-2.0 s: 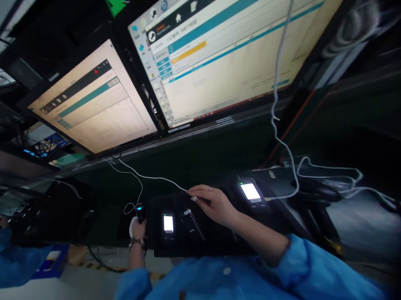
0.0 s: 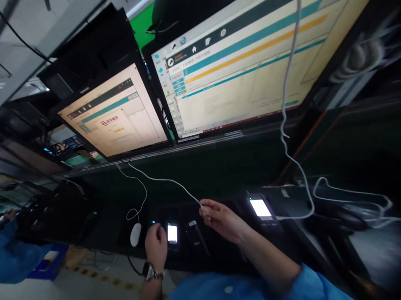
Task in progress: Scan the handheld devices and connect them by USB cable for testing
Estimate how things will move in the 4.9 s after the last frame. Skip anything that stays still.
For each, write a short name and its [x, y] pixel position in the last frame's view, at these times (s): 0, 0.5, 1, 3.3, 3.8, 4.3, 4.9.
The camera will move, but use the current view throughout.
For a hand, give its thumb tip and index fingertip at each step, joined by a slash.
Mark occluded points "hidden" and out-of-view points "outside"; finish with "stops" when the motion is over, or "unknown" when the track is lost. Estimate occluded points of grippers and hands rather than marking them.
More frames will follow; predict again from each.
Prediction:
black barcode scanner: [338, 242] [338, 242] [338, 242] hidden hidden [336, 222] [332, 224]
white USB cable with tie: [284, 135] [284, 135] [284, 135] [269, 133] [275, 138] [341, 134] [341, 134]
black handheld device: [197, 238] [199, 233] [190, 233] hidden [191, 220] stops
black handheld device: hidden hidden hidden [227, 224] [230, 227] [233, 226] [219, 230]
left hand: [163, 228]/[162, 224] [211, 243]/[191, 218] [193, 233]/[193, 222] unknown
right hand: [204, 208]/[200, 203] [202, 217]/[202, 213] [201, 216]/[202, 213] [280, 212]/[272, 218] [299, 237]/[298, 244] [324, 219]/[327, 226] [342, 227]/[339, 226]

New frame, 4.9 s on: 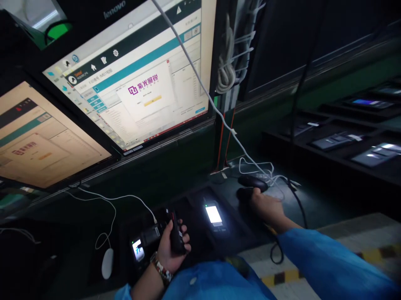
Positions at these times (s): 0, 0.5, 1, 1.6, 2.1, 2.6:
black barcode scanner: [247, 198] [221, 206] [216, 199] [229, 198] [225, 203] [225, 203]
white USB cable with tie: [232, 132] [249, 126] [206, 138] [207, 144] [204, 143] [198, 150]
black handheld device: [177, 235] [178, 219] [174, 219] [174, 241] [198, 267] [166, 246]
left hand: [174, 221]/[179, 222] [186, 224]/[181, 215] [182, 225]/[175, 215] [164, 224]/[174, 234] [201, 297]/[190, 246] [157, 237]/[177, 231]
right hand: [253, 198]/[252, 197] [228, 217]/[219, 195] [225, 210]/[224, 186] [230, 193]/[230, 192] [214, 224]/[213, 219] [187, 243]/[182, 249]

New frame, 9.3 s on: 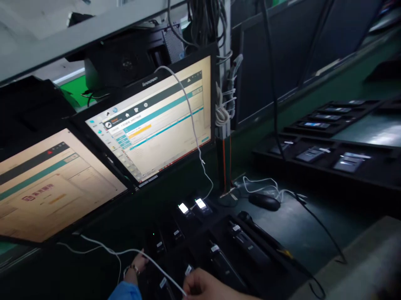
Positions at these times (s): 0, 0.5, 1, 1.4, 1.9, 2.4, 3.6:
black handheld device: [166, 288] [166, 288] [166, 288] [166, 288] [166, 288] [166, 288] outside
right hand: outside/[188, 299] [182, 282]/[194, 292] [191, 278]/[204, 292] [190, 279]/[199, 290] [188, 280]/[198, 295] outside outside

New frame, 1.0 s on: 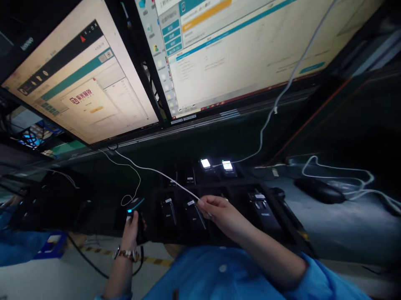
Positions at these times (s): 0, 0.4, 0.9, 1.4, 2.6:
black barcode scanner with blue light: [134, 214] [163, 215] [147, 208] [146, 210] [149, 206]
black handheld device: [169, 212] [169, 212] [169, 212] [169, 212] [162, 227]
left hand: [138, 210]/[143, 219] [163, 214]/[166, 225] [152, 207]/[151, 212] [146, 215]/[147, 210] [161, 219]/[168, 220]
right hand: [197, 201]/[204, 212] [194, 201]/[198, 210] [192, 201]/[195, 212] [181, 218]/[182, 218] [170, 214]/[171, 215]

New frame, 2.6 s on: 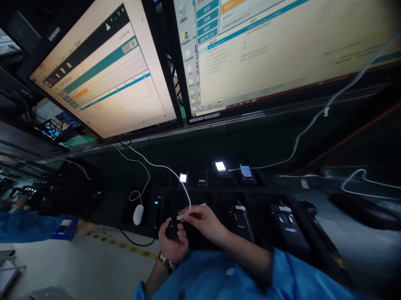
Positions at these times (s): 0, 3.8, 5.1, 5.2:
black barcode scanner: [315, 221] [321, 214] [400, 243] [392, 240]
white USB cable with tie: [326, 111] [326, 111] outside [394, 116]
black handheld device: [172, 228] [173, 201] stops
black handheld device: [289, 227] [289, 227] [276, 210] [275, 208]
left hand: [170, 219]/[177, 221] [283, 225]/[272, 214] [295, 224]/[267, 204] [292, 223]/[267, 203]
right hand: [182, 216]/[182, 216] [326, 221]/[335, 228] [373, 259]/[354, 234] [369, 252]/[359, 230]

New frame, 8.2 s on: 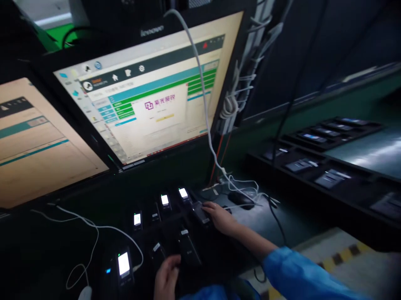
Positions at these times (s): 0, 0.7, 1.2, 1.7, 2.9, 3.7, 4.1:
black barcode scanner: hidden [235, 214] [227, 213] [236, 215] [235, 222] [242, 222] [247, 222]
white USB cable with tie: [223, 171] [213, 173] [211, 163] [199, 194] [203, 188] [206, 188] [208, 188]
black handheld device: [200, 215] [210, 229] [194, 231] [194, 235] [197, 241] [189, 233] [189, 228]
left hand: [183, 260]/[181, 248] [212, 230]/[205, 224] [201, 231]/[189, 223] [200, 240]/[197, 228] [203, 260]/[200, 235] [201, 239]/[187, 224] [205, 239]/[186, 214]
right hand: [212, 214]/[200, 209] [237, 225]/[233, 230] [229, 219]/[231, 222] [233, 226]/[227, 213] [238, 234]/[232, 212] unknown

